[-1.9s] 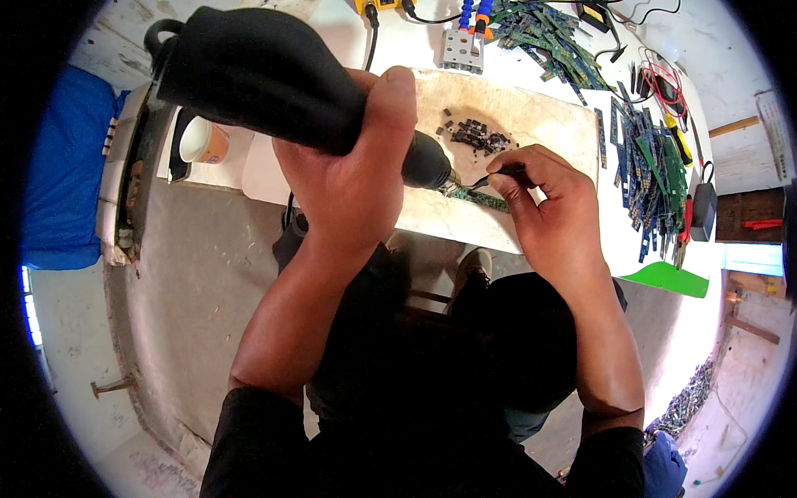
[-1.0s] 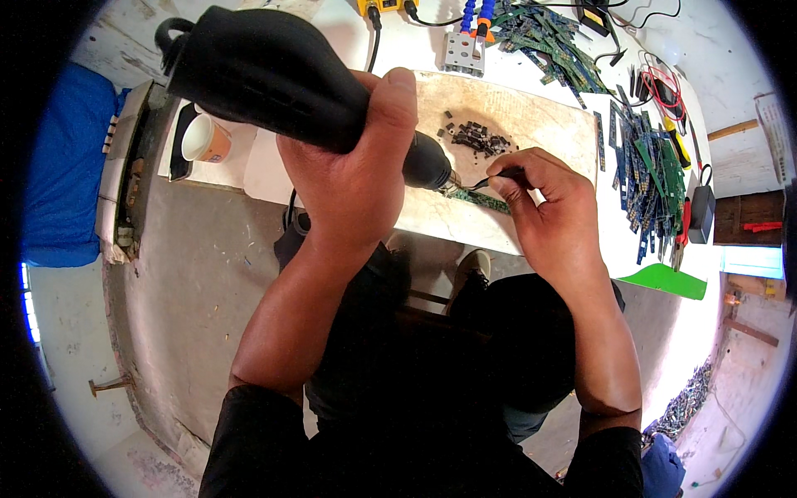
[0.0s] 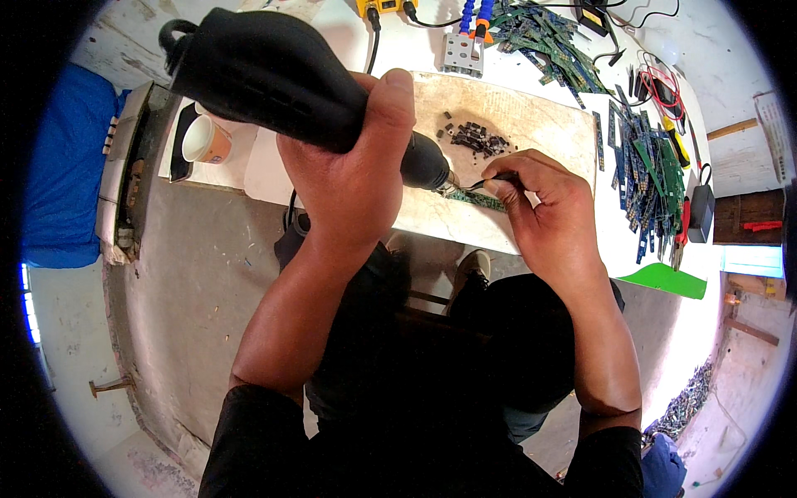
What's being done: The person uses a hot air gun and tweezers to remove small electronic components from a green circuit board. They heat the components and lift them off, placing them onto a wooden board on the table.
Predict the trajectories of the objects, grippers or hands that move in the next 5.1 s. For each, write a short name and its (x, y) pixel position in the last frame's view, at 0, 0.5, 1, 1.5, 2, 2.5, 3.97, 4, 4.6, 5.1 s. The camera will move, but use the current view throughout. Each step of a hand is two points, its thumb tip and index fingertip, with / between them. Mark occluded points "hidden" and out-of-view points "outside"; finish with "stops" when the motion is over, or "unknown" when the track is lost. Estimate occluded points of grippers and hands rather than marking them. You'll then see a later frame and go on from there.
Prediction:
black hot air gun: (294, 92) (290, 95) (289, 96) (294, 94) (295, 95) (295, 95) (283, 113) (292, 107) (297, 95) (298, 92)
black curved tweezers: (492, 181) (494, 178) (505, 161) (495, 181) (494, 181) (494, 181) (516, 156) (515, 156) (490, 186) (489, 185)
left hand: (394, 91)/(398, 101) (391, 89)/(393, 98) (388, 86)/(390, 100) (394, 78)/(395, 95) (395, 83)/(396, 95) (392, 92)/(396, 98) (389, 84)/(388, 96) (389, 83)/(388, 96) (383, 93)/(390, 112) (388, 92)/(393, 118)
right hand: (500, 188)/(493, 173) (499, 184)/(495, 173) (509, 170)/(512, 159) (499, 188)/(499, 173) (496, 187)/(496, 175) (498, 187)/(497, 174) (517, 162)/(521, 151) (517, 163)/(521, 153) (492, 193)/(491, 182) (490, 193)/(492, 182)

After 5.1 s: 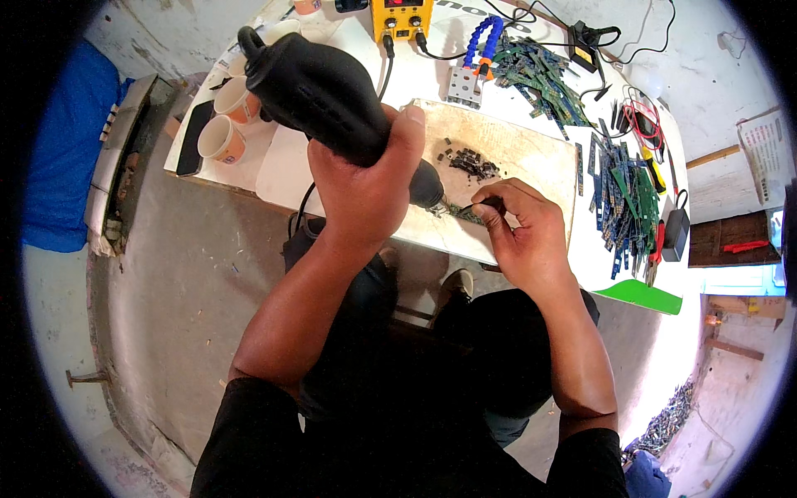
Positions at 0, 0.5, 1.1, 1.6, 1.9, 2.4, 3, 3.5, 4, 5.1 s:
black curved tweezers: (481, 203) (481, 203) (480, 204) (481, 206) (479, 206) (481, 206) (495, 191) (495, 203) (488, 208) (487, 210)
right hand: (481, 209)/(483, 200) (481, 209)/(481, 202) (482, 211)/(479, 201) (484, 213)/(479, 202) (483, 214)/(478, 204) (483, 213)/(479, 202) (497, 195)/(498, 187) (495, 211)/(496, 200) (490, 215)/(491, 205) (491, 216)/(486, 209)

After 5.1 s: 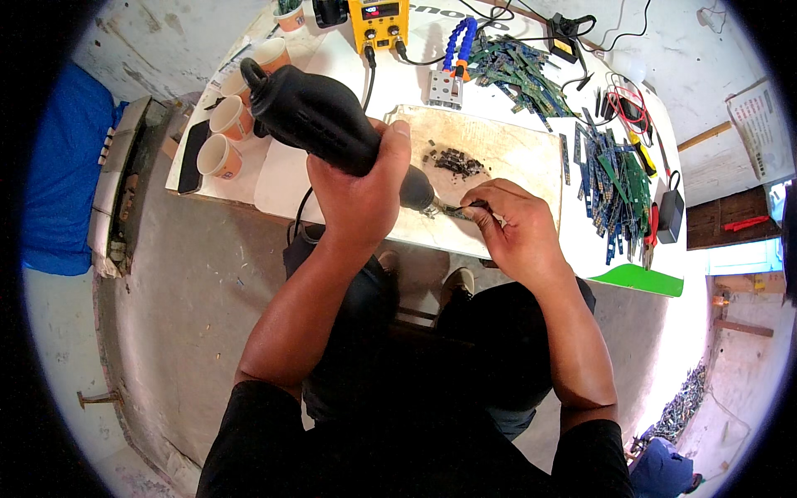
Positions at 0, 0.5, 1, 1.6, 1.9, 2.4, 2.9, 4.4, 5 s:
black hot air gun: (329, 126) (318, 130) (323, 126) (324, 126) (324, 126) (318, 130) (320, 153) (350, 117) (352, 113)
black curved tweezers: (471, 205) (483, 190) (472, 201) (471, 201) (471, 201) (473, 200) (506, 174) (505, 208) (500, 211)
left hand: (393, 131)/(395, 148) (391, 129)/(391, 143) (389, 131)/(390, 144) (387, 128)/(390, 141) (389, 129)/(392, 144) (384, 126)/(386, 137) (374, 130)/(384, 135) (427, 152)/(408, 134) (430, 151)/(412, 132)
right hand: (475, 211)/(470, 204) (486, 195)/(485, 186) (473, 208)/(471, 200) (471, 208)/(470, 200) (472, 208)/(470, 200) (474, 207)/(471, 200) (505, 179)/(506, 170) (506, 211)/(505, 206) (500, 216)/(499, 209)

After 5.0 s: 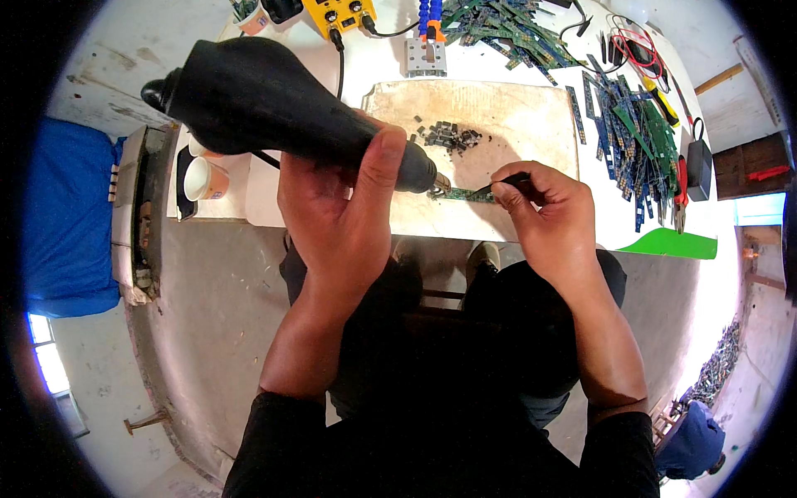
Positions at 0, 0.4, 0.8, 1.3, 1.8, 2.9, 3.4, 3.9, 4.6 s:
left hand: (388, 135)/(366, 116) (390, 136)/(372, 119) (401, 138)/(377, 116) (398, 138)/(375, 117) (399, 141)/(372, 118) stops

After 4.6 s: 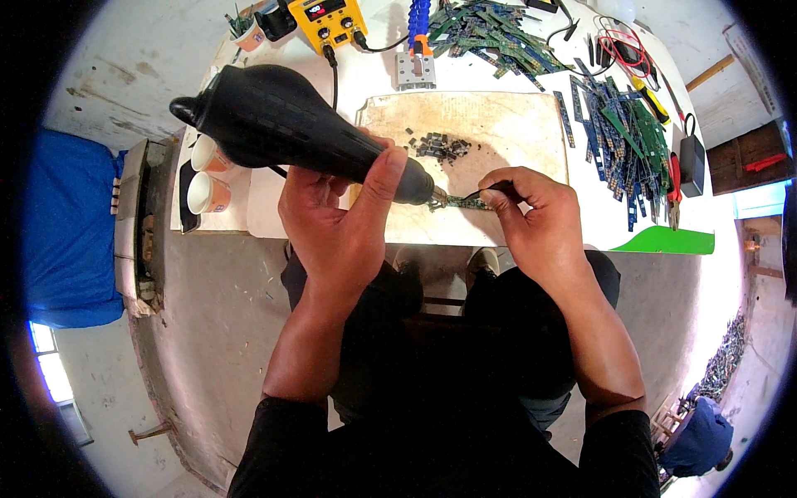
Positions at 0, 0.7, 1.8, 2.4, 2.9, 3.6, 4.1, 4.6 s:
black curved tweezers: (488, 189) (492, 176) (495, 176) (495, 176) (498, 176) (498, 176) (494, 183) (479, 188)
right hand: (490, 198)/(487, 186) (493, 181)/(492, 169) (494, 182)/(496, 172) (498, 181)/(497, 173) (498, 181)/(498, 171) (498, 182)/(498, 173) (494, 189)/(493, 178) (480, 196)/(476, 185)

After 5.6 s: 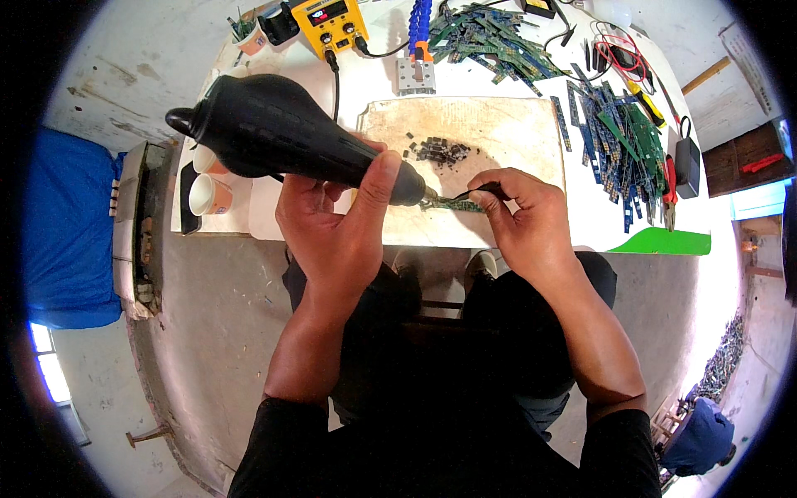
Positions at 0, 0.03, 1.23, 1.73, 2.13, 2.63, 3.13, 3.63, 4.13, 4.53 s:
black hot air gun: (294, 137) (294, 137) (307, 144) (322, 142) (322, 142) (316, 140) (313, 140) (317, 138) stops
black curved tweezers: (478, 190) (478, 190) (505, 188) (506, 193) (504, 193) (495, 192) stops
left hand: (385, 166)/(362, 138) (385, 165)/(361, 138) (400, 164)/(372, 139) (417, 169)/(392, 141) (415, 168)/(388, 138) (409, 165)/(382, 139) stops
right hand: (479, 198)/(478, 187) (480, 198)/(478, 187) (507, 193)/(506, 184) (511, 203)/(508, 189) (509, 201)/(504, 189) (499, 201)/(495, 188) stops

